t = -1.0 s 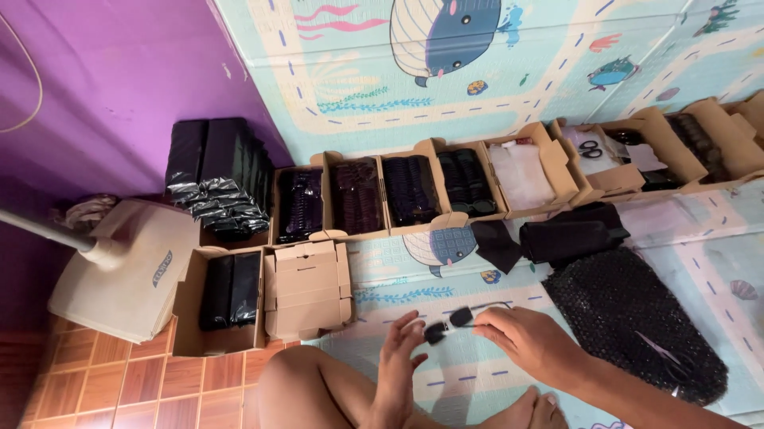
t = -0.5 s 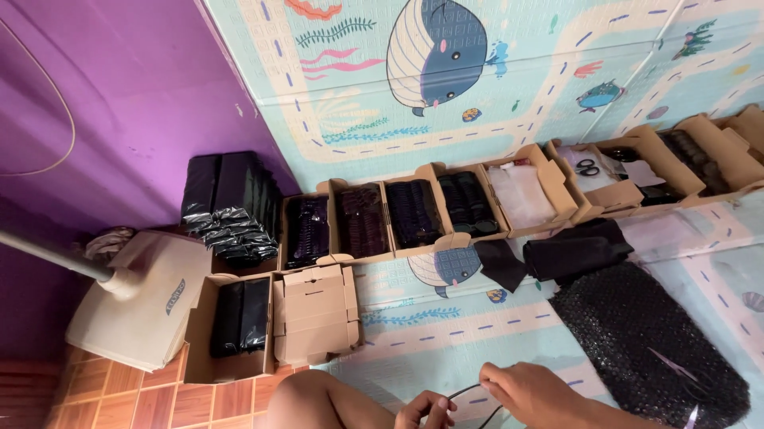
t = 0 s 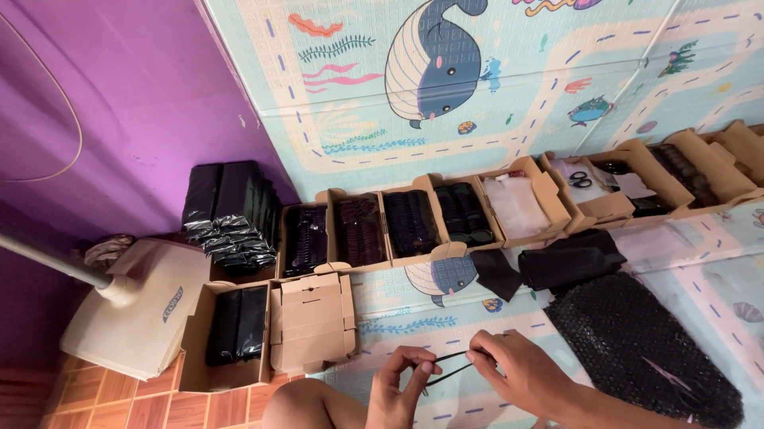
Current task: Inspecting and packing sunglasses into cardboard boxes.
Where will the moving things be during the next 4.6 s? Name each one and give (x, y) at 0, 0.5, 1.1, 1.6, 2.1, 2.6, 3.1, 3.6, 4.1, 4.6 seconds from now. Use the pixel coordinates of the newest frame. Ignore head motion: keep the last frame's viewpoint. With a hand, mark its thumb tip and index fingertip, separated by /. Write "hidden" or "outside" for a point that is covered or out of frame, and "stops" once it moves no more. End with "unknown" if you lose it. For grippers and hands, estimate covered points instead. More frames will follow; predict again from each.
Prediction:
black sunglasses: (449, 365) (450, 346) (421, 345) (436, 354) (442, 380) (470, 408) (442, 337) (444, 352) (432, 380) (464, 357)
left hand: (429, 359)/(433, 359) (439, 351)/(443, 348) (395, 351)/(409, 350) (426, 376)/(439, 375) (447, 370)/(453, 381) (441, 360)/(455, 381) (422, 355)/(434, 375) (417, 354)/(435, 365) (398, 344)/(411, 351) (450, 382)/(465, 385)
right hand: (471, 355)/(480, 365) (457, 339)/(459, 342) (461, 336)/(472, 344) (459, 345)/(454, 350) (461, 368)/(450, 370) (471, 338)/(470, 341) (463, 360)/(472, 366) (461, 377)/(463, 380) (465, 366)/(468, 373) (466, 333)/(467, 350)

